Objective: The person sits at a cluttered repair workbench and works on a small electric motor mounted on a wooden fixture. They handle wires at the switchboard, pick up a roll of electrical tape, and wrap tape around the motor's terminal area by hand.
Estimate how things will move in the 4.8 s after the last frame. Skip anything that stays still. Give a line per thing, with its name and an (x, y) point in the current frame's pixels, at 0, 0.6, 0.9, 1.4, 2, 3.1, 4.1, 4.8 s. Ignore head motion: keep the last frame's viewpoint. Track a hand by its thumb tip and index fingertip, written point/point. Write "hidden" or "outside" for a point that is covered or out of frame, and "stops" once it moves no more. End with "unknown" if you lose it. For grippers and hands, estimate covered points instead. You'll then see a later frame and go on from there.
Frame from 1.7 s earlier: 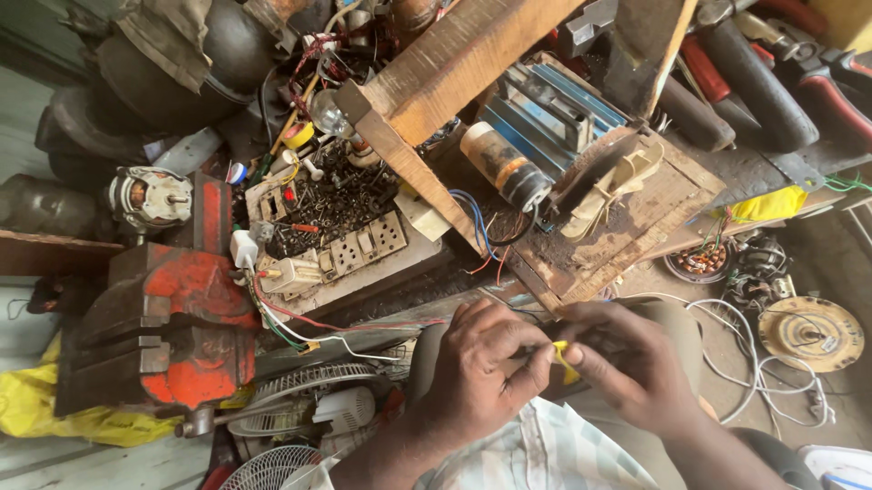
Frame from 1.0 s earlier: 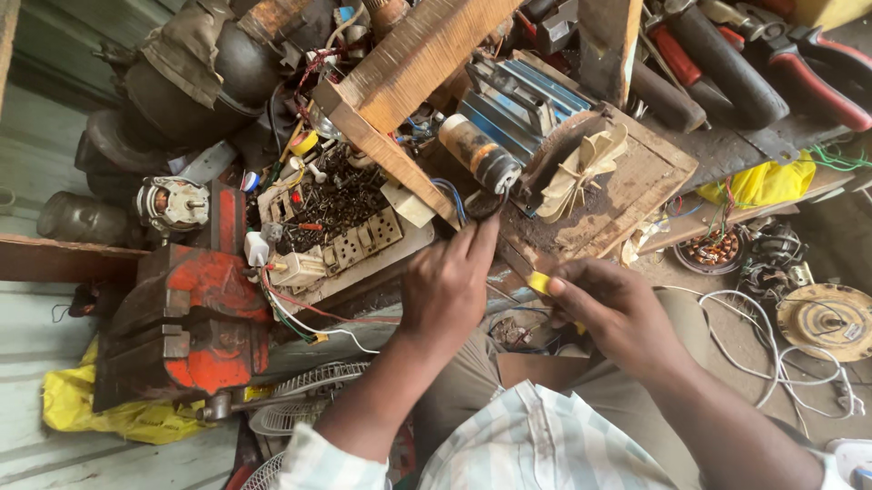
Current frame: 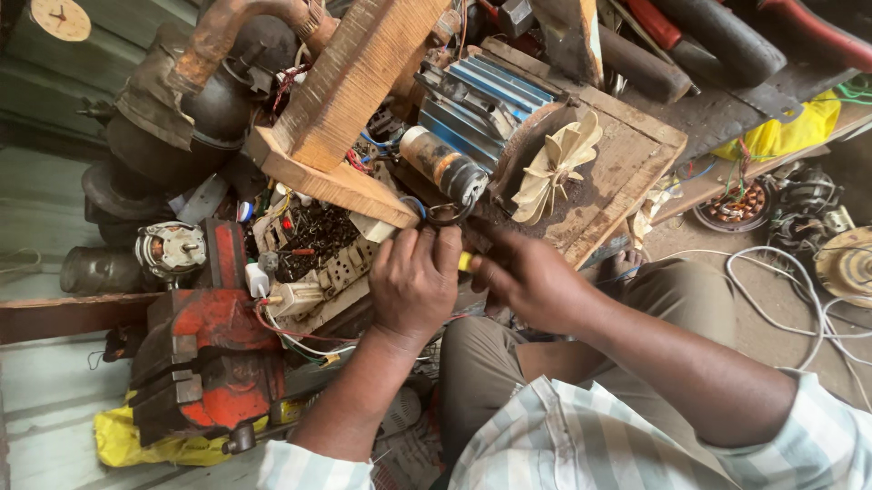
yellow electrical tape roll: (469, 263) (455, 210) (456, 212) (460, 214) (463, 216) (469, 230) (480, 230) (464, 230)
left hand: (461, 239)/(447, 224) (446, 234)/(445, 215) (452, 230)/(443, 191) (467, 226)/(446, 184) (467, 224)/(443, 188) (457, 212)/(457, 193) (456, 235)/(445, 196) (452, 228)/(440, 219)
right hand: (474, 263)/(468, 233) (462, 217)/(453, 233) (460, 214)/(458, 223) (465, 212)/(458, 217) (476, 216)/(454, 213) (475, 219)/(460, 228) (491, 257)/(476, 204) (487, 287)/(480, 214)

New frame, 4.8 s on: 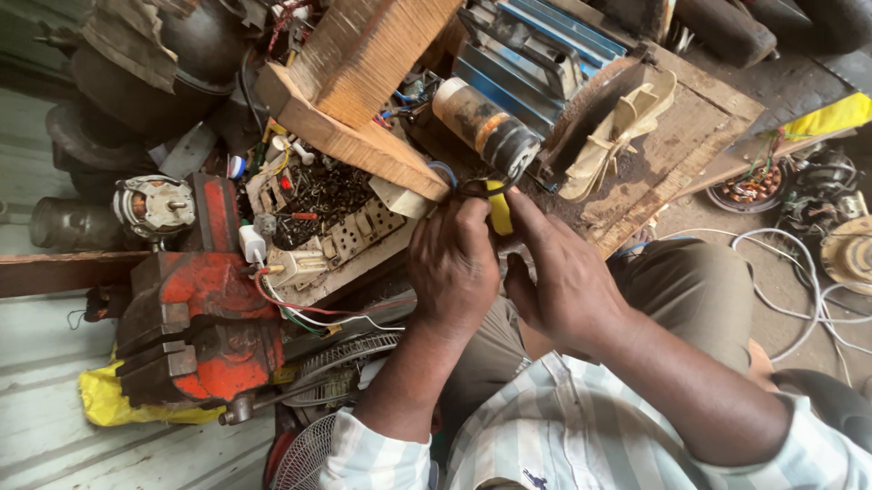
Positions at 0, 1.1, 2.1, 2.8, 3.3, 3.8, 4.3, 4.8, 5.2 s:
yellow electrical tape roll: (499, 210) (499, 187) (517, 189) (526, 179) (522, 183) (522, 189) (509, 182) stops
left hand: (489, 207)/(480, 198) (491, 207)/(489, 182) (500, 205)/(498, 210) (496, 211)/(502, 181) (516, 202)/(506, 190) (514, 205)/(503, 188) (513, 202)/(501, 188) (506, 203)/(497, 189) (508, 204)/(490, 194)
right hand: (519, 273)/(522, 193) (512, 225)/(518, 174) (520, 243)/(541, 176) (519, 232)/(535, 183) (520, 225)/(538, 194) (521, 233)/(536, 211) (515, 215)/(530, 207) (511, 223)/(529, 207) (513, 222)/(521, 199)

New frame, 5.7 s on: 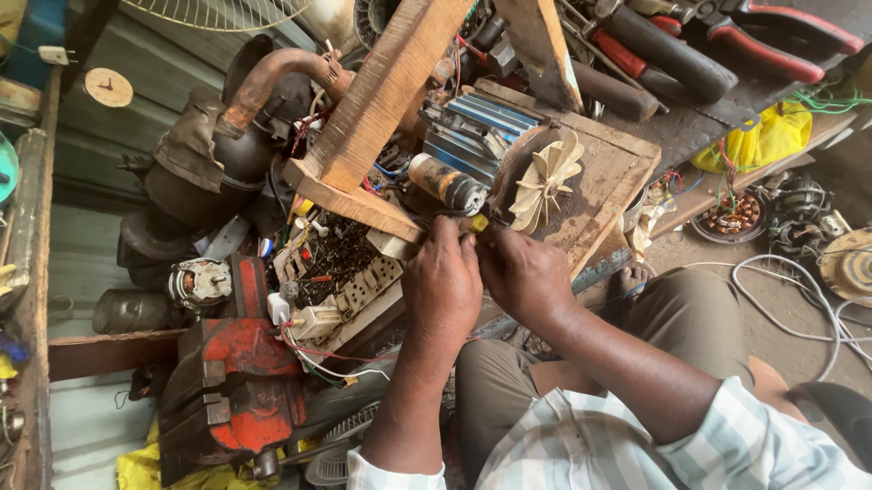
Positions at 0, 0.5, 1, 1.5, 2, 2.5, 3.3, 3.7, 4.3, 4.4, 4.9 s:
yellow electrical tape roll: (478, 223) (479, 241) (479, 244) (494, 255) (492, 233) (477, 216) hidden hidden (468, 224) stops
left hand: (474, 236)/(465, 224) (469, 238)/(462, 227) (464, 240)/(460, 228) (464, 242)/(462, 231) (473, 229)/(465, 220) (463, 236)/(460, 225) (462, 244)/(459, 240) (474, 233)/(472, 238) (474, 253)/(454, 235) (469, 248)/(454, 234) (469, 244)/(464, 244)
right hand: (477, 250)/(487, 239) (489, 272)/(496, 245) (487, 264)/(494, 248) (512, 242)/(521, 259) (520, 237)/(507, 240) (492, 238)/(486, 206) (488, 230)/(487, 216) (491, 233)/(487, 211) (490, 230)/(479, 213) (490, 224)/(481, 207) (488, 223)/(477, 207)

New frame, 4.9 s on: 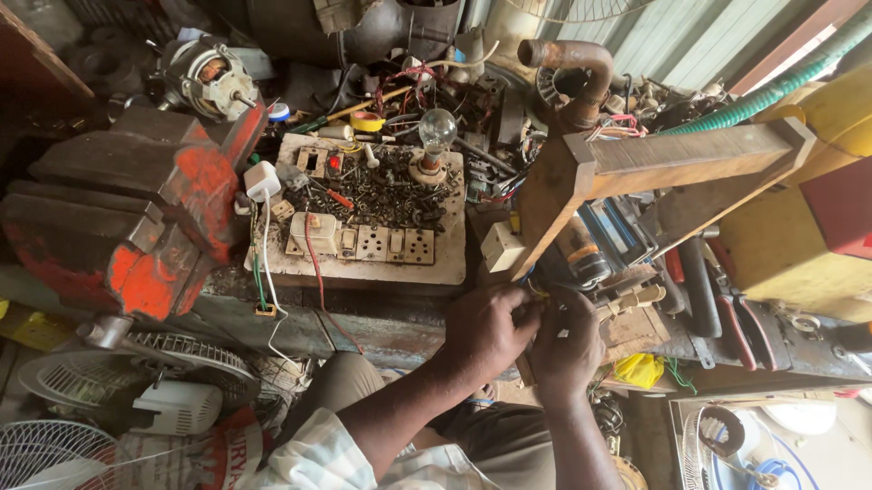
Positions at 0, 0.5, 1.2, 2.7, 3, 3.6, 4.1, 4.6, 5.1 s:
black capacitor wire: (545, 284) (559, 294) (567, 299) stops
left hand: (540, 311)/(529, 306) (547, 307)/(553, 304) (533, 314)/(547, 299) (536, 313)/(531, 317) (542, 318)/(536, 319) (537, 316)/(555, 300) (536, 313)/(543, 306) (551, 327)/(533, 326) (554, 315)/(544, 319)
right hand: (551, 304)/(561, 289) (534, 320)/(565, 304) (571, 323)/(582, 309) (544, 315)/(591, 295) (548, 313)/(588, 297) (552, 316)/(586, 302) (547, 316)/(571, 308) (545, 318)/(572, 304) (553, 319)/(581, 301)

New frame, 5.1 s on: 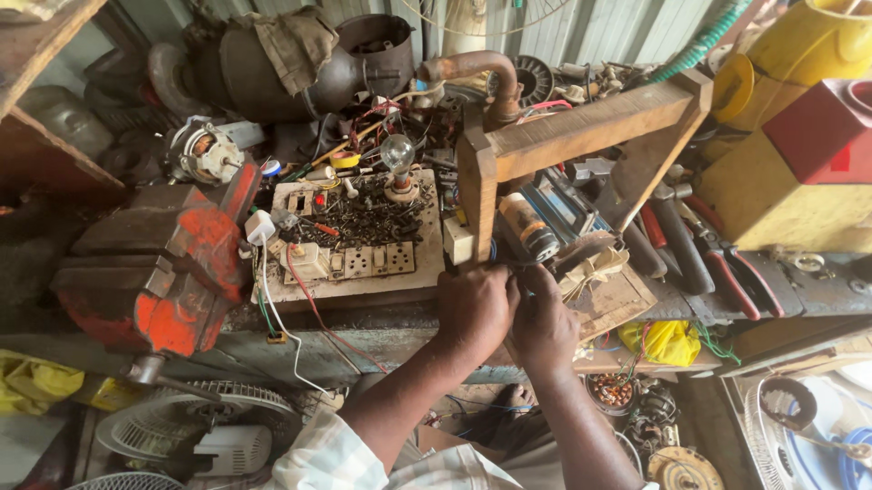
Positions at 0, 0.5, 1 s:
right hand: (522, 289)/(539, 265) (505, 310)/(537, 283) (522, 302)/(542, 286)

